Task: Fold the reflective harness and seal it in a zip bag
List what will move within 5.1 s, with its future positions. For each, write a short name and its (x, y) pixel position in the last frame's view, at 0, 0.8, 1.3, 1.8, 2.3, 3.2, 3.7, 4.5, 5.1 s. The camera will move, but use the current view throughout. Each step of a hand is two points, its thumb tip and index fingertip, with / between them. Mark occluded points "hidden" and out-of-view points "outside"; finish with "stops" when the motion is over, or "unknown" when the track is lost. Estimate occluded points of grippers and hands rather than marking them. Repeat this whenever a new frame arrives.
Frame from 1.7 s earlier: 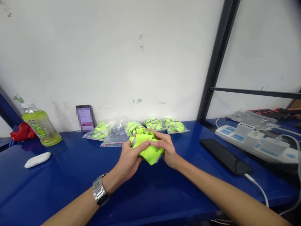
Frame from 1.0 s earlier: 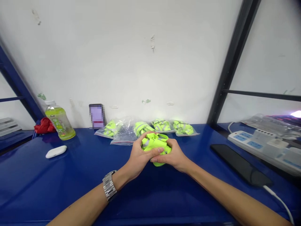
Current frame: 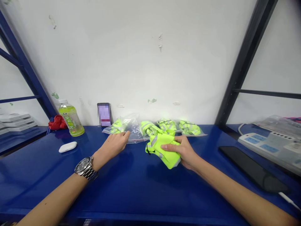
neon yellow reflective harness: (164, 149) (161, 151) (166, 149) (165, 152) (164, 153) (159, 153) (163, 147) (164, 154) (163, 154)
clear plastic zip bag: (131, 129) (139, 127) (131, 138) (128, 145) (128, 151) (128, 147) (133, 142) (135, 144) (135, 144)
left hand: (127, 138)/(127, 139) (141, 139)/(141, 140) (140, 147)/(138, 152) (152, 149)/(149, 151) (148, 162)/(150, 133) (148, 156)/(161, 139) (155, 151)/(160, 129) (157, 155)/(157, 139) (155, 154)/(162, 141)
right hand: (162, 148)/(161, 145) (158, 149)/(158, 149) (162, 144)/(162, 146) (159, 147)/(159, 147) (160, 153)/(161, 152) (157, 159)/(156, 152) (159, 150)/(160, 146) (160, 156)/(169, 157) (158, 155)/(168, 156)

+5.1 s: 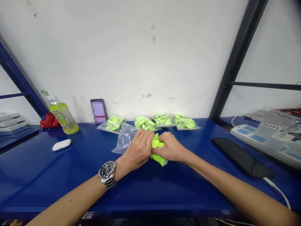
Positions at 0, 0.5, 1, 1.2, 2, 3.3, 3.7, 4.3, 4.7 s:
neon yellow reflective harness: (158, 148) (157, 147) (158, 150) (157, 152) (151, 151) (133, 144) (146, 145) (141, 146) (142, 146)
clear plastic zip bag: (129, 139) (128, 142) (129, 140) (128, 141) (132, 143) (132, 145) (145, 145) (141, 147) (142, 147)
left hand: (150, 149)/(156, 135) (152, 147)/(156, 135) (153, 147)/(158, 138) (153, 149)/(159, 137) (153, 150)/(159, 138) (156, 155)/(162, 141) (155, 153)/(156, 134) (157, 160)/(168, 147) (160, 160)/(171, 152)
right hand: (152, 150)/(162, 150) (155, 151)/(157, 147) (155, 157)/(162, 150) (150, 156)/(157, 153) (157, 153)/(157, 152) (154, 150)/(157, 150) (154, 151)/(158, 132) (151, 151)/(150, 145) (151, 148)/(154, 151)

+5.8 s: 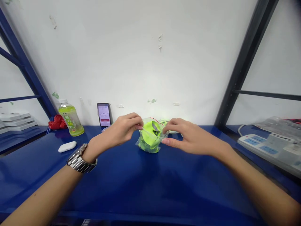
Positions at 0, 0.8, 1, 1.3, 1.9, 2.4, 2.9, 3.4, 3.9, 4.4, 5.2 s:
neon yellow reflective harness: (151, 137) (157, 143) (157, 145) (156, 149) (156, 149) (156, 146) (160, 148) (161, 147) (159, 145) (159, 146) (158, 152)
clear plastic zip bag: (151, 136) (157, 143) (157, 144) (156, 147) (156, 147) (157, 145) (160, 145) (161, 144) (159, 143) (159, 144) (158, 150)
left hand: (138, 125)/(142, 129) (156, 146)/(156, 130) (157, 149)/(154, 134) (154, 155)/(150, 136) (155, 155)/(150, 138) (145, 136)/(141, 137) (143, 126)/(143, 125) (148, 130)/(146, 131) (146, 127)/(145, 129) (142, 128)/(141, 131) (152, 136)/(156, 134)
right hand: (165, 140)/(163, 135) (162, 147)/(158, 125) (160, 151)/(157, 134) (155, 154)/(167, 146) (156, 151)/(173, 150) (175, 147)/(173, 143) (176, 130)/(175, 129) (177, 130)/(175, 129) (175, 129)/(175, 131) (178, 130)/(179, 133) (165, 151)/(155, 132)

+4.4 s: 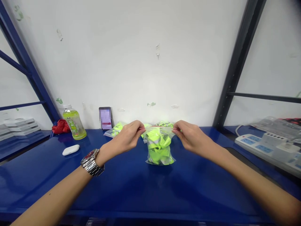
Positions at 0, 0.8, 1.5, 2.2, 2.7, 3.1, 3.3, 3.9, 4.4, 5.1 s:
neon yellow reflective harness: (159, 146) (158, 151) (157, 152) (155, 155) (154, 150) (159, 150) (157, 150) (156, 142) (156, 142) (153, 144)
clear plastic zip bag: (159, 145) (158, 150) (157, 150) (155, 153) (154, 148) (158, 147) (157, 147) (156, 141) (156, 142) (153, 144)
left hand: (143, 130)/(142, 133) (152, 137)/(156, 136) (150, 135)/(151, 139) (148, 138)/(154, 144) (145, 134)/(145, 136) (139, 131)/(141, 133) (140, 128)/(144, 124) (138, 131)/(140, 132) (144, 134)/(145, 129) (139, 132)/(144, 136)
right hand: (176, 131)/(177, 134) (164, 150)/(154, 133) (160, 154)/(169, 149) (153, 159)/(164, 154) (166, 146)/(167, 148) (169, 136)/(169, 138) (170, 130)/(164, 126) (170, 131)/(171, 133) (169, 132)/(167, 136) (168, 135)/(167, 137)

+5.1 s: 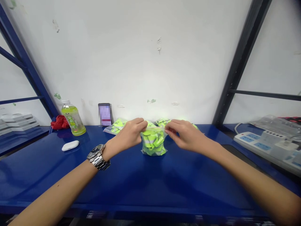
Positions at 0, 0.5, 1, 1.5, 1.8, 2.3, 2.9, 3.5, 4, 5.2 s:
left hand: (139, 129)/(144, 133) (148, 131)/(148, 133) (141, 133)/(150, 136) (153, 131)/(152, 135) (149, 130)/(149, 135) (146, 129)/(149, 134) (150, 130)/(154, 132) (147, 132)/(154, 134) (149, 131)/(154, 135) (149, 141)/(153, 138)
right hand: (168, 131)/(167, 133) (162, 130)/(162, 132) (164, 131)/(164, 135) (165, 132)/(164, 136) (165, 130)/(162, 135) (167, 130)/(163, 136) (160, 130)/(161, 134) (159, 130)/(162, 136) (166, 133)/(161, 137) (164, 136)/(159, 139)

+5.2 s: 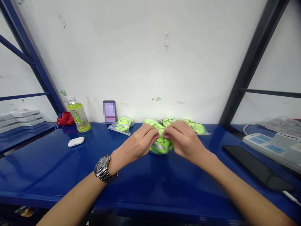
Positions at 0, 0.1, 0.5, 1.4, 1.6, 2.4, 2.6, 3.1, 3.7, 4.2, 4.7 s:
left hand: (156, 138)/(160, 136) (156, 139)/(160, 137) (156, 138)/(159, 139) (152, 139)/(156, 143) (148, 138)/(154, 144) (149, 132)/(153, 131) (155, 136)/(159, 134) (148, 138)/(154, 140) (151, 140)/(157, 142) (147, 142)/(154, 147) (154, 144)/(158, 149)
right hand: (172, 134)/(166, 137) (173, 135)/(166, 138) (173, 137)/(166, 139) (171, 137)/(164, 142) (169, 136)/(164, 144) (173, 131)/(170, 135) (170, 134)/(166, 138) (168, 138)/(164, 141) (168, 138)/(163, 143) (166, 141)/(166, 147) (170, 142)/(167, 149)

